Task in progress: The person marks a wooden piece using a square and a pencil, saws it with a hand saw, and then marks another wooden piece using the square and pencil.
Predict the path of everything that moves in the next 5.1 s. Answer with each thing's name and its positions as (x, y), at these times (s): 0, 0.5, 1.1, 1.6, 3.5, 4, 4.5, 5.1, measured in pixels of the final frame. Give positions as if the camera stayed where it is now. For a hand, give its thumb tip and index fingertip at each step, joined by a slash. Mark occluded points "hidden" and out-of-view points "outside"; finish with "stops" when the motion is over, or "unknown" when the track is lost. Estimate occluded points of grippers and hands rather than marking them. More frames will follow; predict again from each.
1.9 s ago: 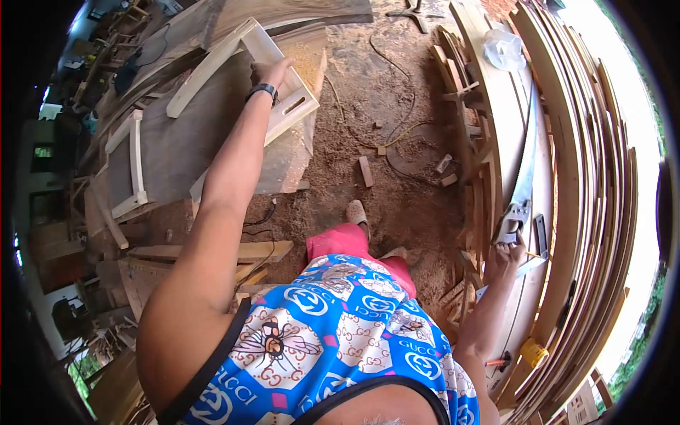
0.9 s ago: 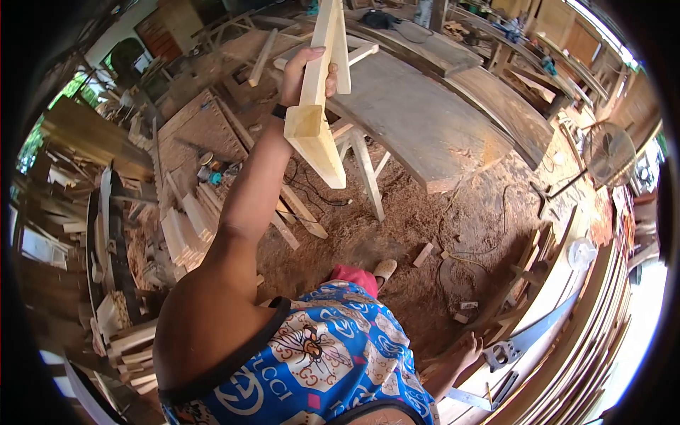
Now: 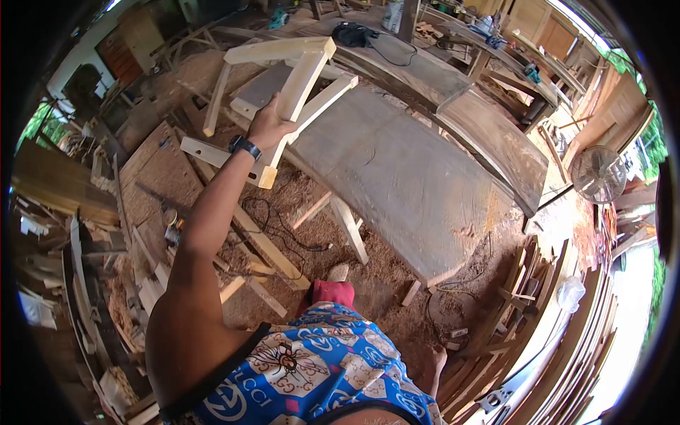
pale wooden chair frame with slotted rail: (295, 90) (317, 77) (321, 84) (322, 83) (316, 79) hidden hidden hidden
left hand: (293, 122)/(274, 89) (312, 101)/(305, 76) (312, 107)/(307, 84) (315, 102)/(310, 79) (312, 91)/(297, 88) (376, 120)/(374, 110) (404, 238)/(409, 221) (436, 343)/(443, 334)
right hand: (429, 344)/(435, 343) (385, 369)/(389, 369) (393, 358)/(395, 357) (390, 367)/(389, 367) (394, 363)/(394, 362) (325, 390)/(317, 392) (342, 405)/(336, 405) outside

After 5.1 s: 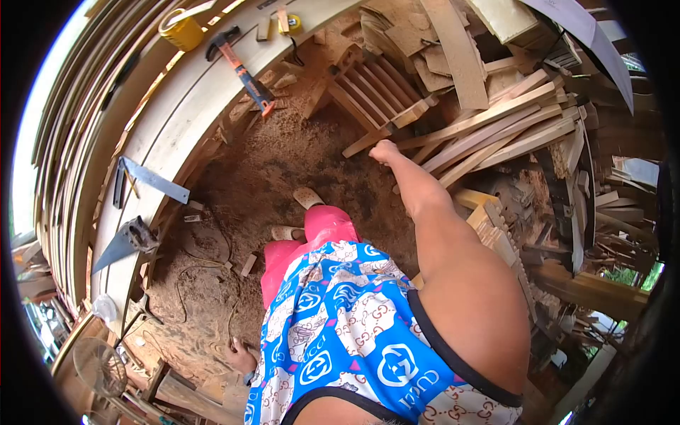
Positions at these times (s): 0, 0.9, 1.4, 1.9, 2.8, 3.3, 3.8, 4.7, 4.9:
wooden chair side frame with long curved leg: (351, 108) (339, 121) (313, 136) (230, 258) outside outside outside outside outside
metal try square: (140, 173) (140, 173) (140, 173) (140, 173) (140, 173) (134, 161) (154, 153) (136, 160) (114, 182)
yellow pencil: (132, 184) (132, 184) (132, 184) (132, 184) (132, 184) (132, 184) (140, 175) (160, 157) (173, 257)
left hand: (234, 337)/(230, 337) (250, 311)/(248, 312) (267, 333)/(264, 334) (251, 315)/(257, 311) outside outside outside outside outside
right hand: (369, 150)/(377, 154) (364, 145)/(375, 134) (334, 142)/(339, 134) (247, 248)/(237, 236) (167, 388)/(144, 365) (139, 188)/(140, 172) (147, 181)/(144, 166) (145, 173)/(153, 162) (127, 211)/(131, 198)

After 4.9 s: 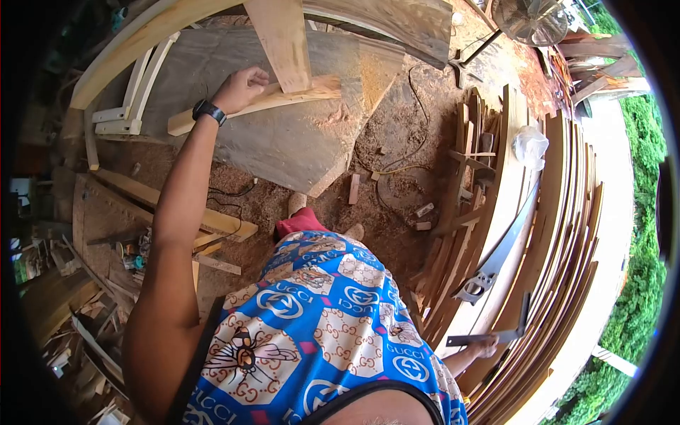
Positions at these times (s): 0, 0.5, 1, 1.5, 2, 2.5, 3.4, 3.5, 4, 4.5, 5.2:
wooden chair side frame with long curved leg: (280, 42) (284, 38) (293, 41) (277, 35) (278, 39) (284, 43) (291, 42) (293, 42) (308, 42) (316, 44) (324, 68)
metal try square: (501, 336) (397, 104) (328, 100) (323, 99) (322, 89) (324, 87) (325, 92) (327, 93) (440, 109) (446, 153) (388, 145)
yellow pencil: (466, 315) (409, 130) (339, 106) (344, 104) (328, 99) (313, 94) (347, 103) (352, 108) (445, 148) (436, 203) (402, 191)
left hand: (266, 83)/(267, 77) (277, 45)/(281, 41) (283, 66)/(279, 60) (287, 76)/(284, 69) (284, 79)/(281, 71) (285, 79)/(284, 69) (285, 75)/(283, 68) (285, 76)/(284, 67) (290, 110)/(280, 75) (289, 125)/(287, 100) (295, 153)/(290, 138)
right hand: (495, 330)/(491, 332) (393, 133)/(394, 127) (326, 116)/(338, 112) (344, 117)/(348, 96) (299, 120)/(314, 114) (303, 104)/(309, 103) (322, 131)/(336, 110) (328, 134)/(342, 111) (413, 154)/(435, 138) (412, 208)/(438, 189) (373, 209)/(394, 176)

